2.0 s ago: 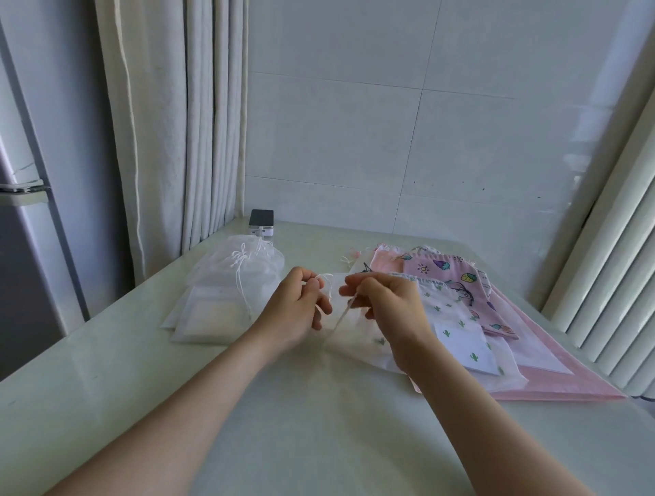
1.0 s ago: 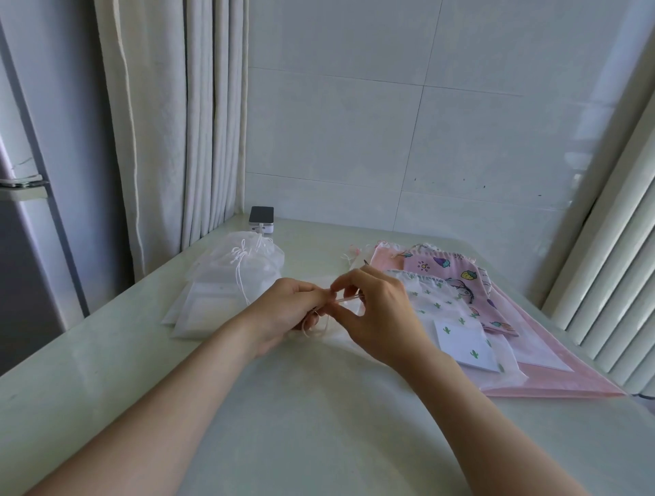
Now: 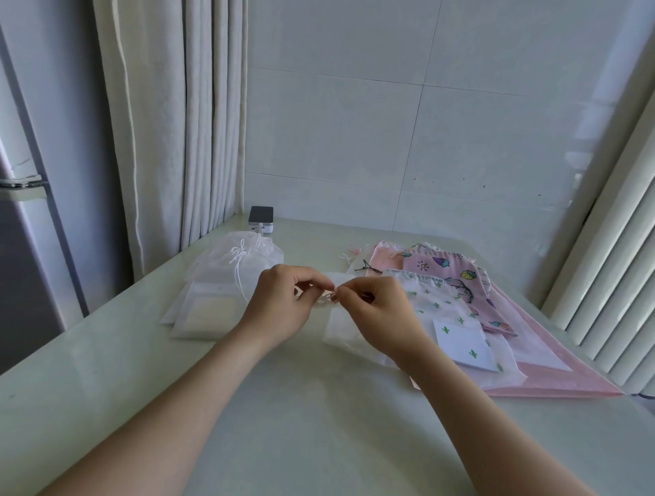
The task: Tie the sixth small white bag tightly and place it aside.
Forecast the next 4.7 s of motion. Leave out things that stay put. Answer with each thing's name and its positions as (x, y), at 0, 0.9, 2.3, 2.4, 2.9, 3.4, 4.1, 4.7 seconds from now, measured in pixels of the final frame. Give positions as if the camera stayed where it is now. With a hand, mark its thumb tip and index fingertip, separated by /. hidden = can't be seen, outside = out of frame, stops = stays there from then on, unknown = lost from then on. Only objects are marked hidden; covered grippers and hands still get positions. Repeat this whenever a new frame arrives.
sheer white drawstring bag with brown contents: (330, 288) (333, 289) (323, 279) (326, 277) (334, 289) (338, 285) (345, 288) (337, 286)
left hand: (320, 286)/(335, 287) (318, 282)/(306, 274) (322, 283)/(322, 295) (322, 283)/(319, 294) (330, 275)/(327, 291) (327, 276)/(319, 294) (337, 287)/(335, 298) (326, 288)/(327, 309)
right hand: (344, 292)/(341, 313) (358, 292)/(353, 298) (346, 291)/(341, 297) (351, 290)/(346, 301) (349, 270)/(352, 285) (329, 302)/(329, 299) (328, 319)/(319, 321) (337, 298)/(331, 303)

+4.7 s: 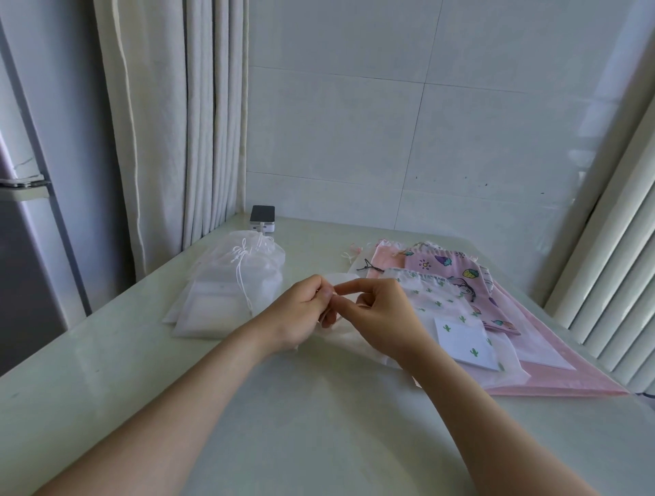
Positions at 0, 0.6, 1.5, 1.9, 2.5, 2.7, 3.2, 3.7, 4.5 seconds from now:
sheer white drawstring bag with brown contents: (339, 284) (337, 291) (342, 297) (328, 285) (330, 287) (334, 287) stops
left hand: (328, 287)/(329, 308) (342, 300)/(339, 310) (343, 311)/(340, 327) (343, 297)/(343, 313) (336, 315)/(341, 312) (332, 307)/(321, 297) (330, 294)/(336, 292) (336, 295)/(331, 303) (330, 279)/(332, 299)
right hand: (339, 297)/(333, 302) (352, 295)/(347, 302) (366, 273)/(372, 245) (327, 314)/(332, 298) (354, 311)/(340, 313) (350, 310)/(339, 316) (343, 296)/(338, 303) (345, 292)/(342, 302) (346, 291)/(343, 295)

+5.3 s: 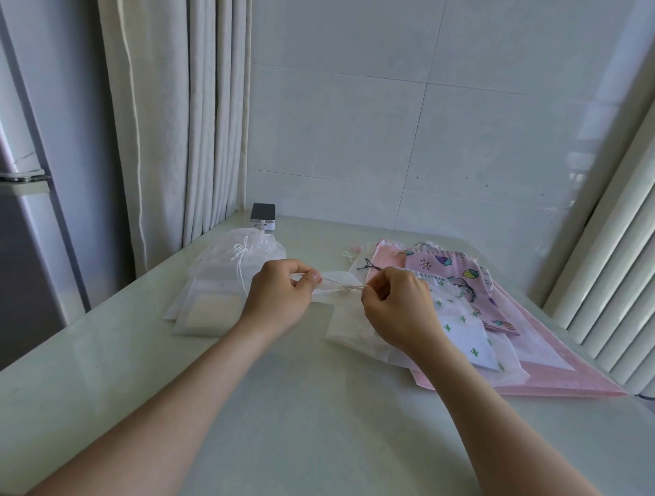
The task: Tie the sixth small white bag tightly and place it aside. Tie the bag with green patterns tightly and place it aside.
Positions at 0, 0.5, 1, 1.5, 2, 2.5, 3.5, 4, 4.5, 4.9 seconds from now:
sheer white drawstring bag with brown contents: (330, 287) (329, 289) (330, 291) (335, 285) (341, 261) (273, 270) (214, 284) stops
white drawstring bag with green cactus print: (448, 315) (448, 315) (448, 315) (448, 315) (448, 315) (448, 315) (455, 320) (368, 257) (358, 268) (349, 275)
left hand: (315, 271)/(319, 277) (297, 286)/(319, 275) (295, 284)/(315, 272) (305, 269)/(312, 267) (300, 252)/(313, 261) (248, 238)/(232, 234) (309, 302)/(324, 290) (308, 277)/(277, 228) (293, 293)/(322, 266) (283, 286)/(316, 239)
right hand: (373, 291)/(371, 298) (378, 285)/(380, 292) (391, 286)/(384, 287) (395, 269)/(391, 267) (398, 259)/(420, 223) (318, 292)/(303, 263) (384, 293)/(405, 301) (413, 278)/(398, 257) (403, 274)/(398, 264) (380, 304)/(375, 264)

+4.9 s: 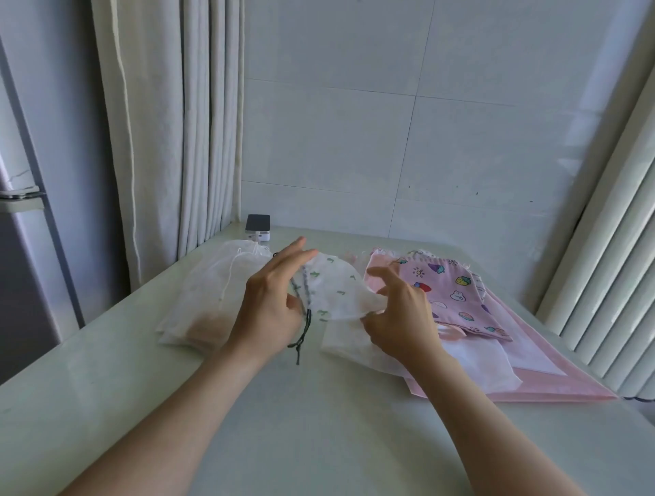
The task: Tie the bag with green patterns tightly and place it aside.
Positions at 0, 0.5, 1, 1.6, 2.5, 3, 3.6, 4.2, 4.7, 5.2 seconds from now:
white drawstring bag with green cactus print: (338, 289) (335, 274) (323, 289) (321, 287) (316, 281) (315, 277) (324, 286) (330, 284) (334, 289) (342, 295)
left hand: (277, 298)/(309, 251) (280, 262)/(280, 245) (277, 269)/(284, 265) (292, 284)/(287, 287) (265, 263)/(261, 284) (257, 258)/(266, 273) (261, 252)/(274, 266) (291, 274)/(288, 274) (279, 282)/(267, 303) (297, 296)/(302, 295)
right hand: (374, 313)/(368, 274) (368, 285)/(386, 299) (393, 308)/(377, 266) (352, 304)/(345, 288) (398, 301)/(385, 283) (417, 270)/(427, 264) (366, 296)/(366, 304) (380, 285)/(408, 302) (402, 301)/(411, 313) (389, 309)/(391, 301)

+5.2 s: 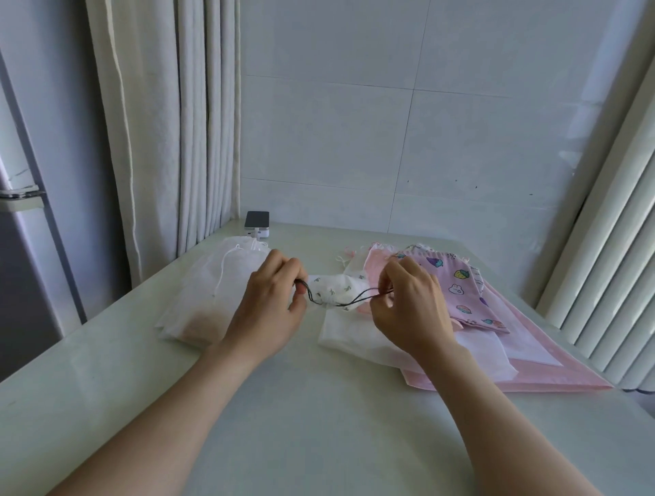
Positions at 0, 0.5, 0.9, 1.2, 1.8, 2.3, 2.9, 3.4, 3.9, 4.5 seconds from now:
white drawstring bag with green cactus print: (338, 288) (331, 292) (327, 290) (329, 293) (331, 295) (331, 302) (327, 299) (337, 302) (334, 296) (313, 289)
left hand: (295, 290)/(299, 289) (287, 280)/(293, 280) (314, 298)/(327, 307) (308, 300)/(321, 313) (311, 297)/(326, 259) (320, 317)/(332, 249) (327, 310)/(325, 257) (307, 284)/(315, 297) (335, 319)/(347, 328) (332, 295)/(337, 315)
right hand: (386, 301)/(387, 294) (369, 281)/(367, 289) (356, 279)/(345, 282) (357, 313)/(337, 317) (357, 285)/(340, 286) (337, 287)/(332, 288) (342, 288)/(333, 287) (378, 286)/(367, 274) (375, 269)/(359, 258) (330, 308)/(325, 281)

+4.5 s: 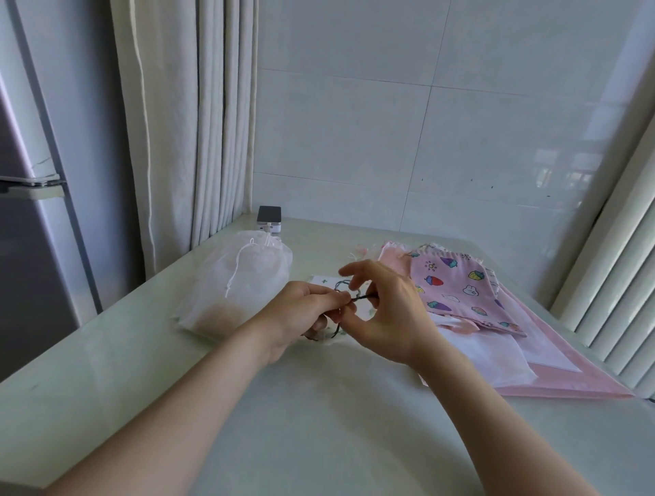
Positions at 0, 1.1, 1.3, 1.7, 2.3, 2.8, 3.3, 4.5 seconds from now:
white drawstring bag with green cactus print: (330, 285) (346, 275) (344, 281) (342, 280) (332, 280) (333, 284) stops
left hand: (348, 292)/(353, 312) (345, 300)/(351, 287) (330, 277)/(329, 289) (323, 254)/(328, 284) (323, 296)/(324, 308) (329, 307)/(334, 324) (321, 307)/(328, 320) (328, 274)/(321, 292)
right hand: (346, 305)/(342, 278) (359, 284)/(347, 293) (364, 279)/(355, 288) (359, 282)/(355, 297) (355, 285)/(346, 290) (376, 292)/(360, 290) (360, 298)/(352, 302) (373, 278)/(362, 284)

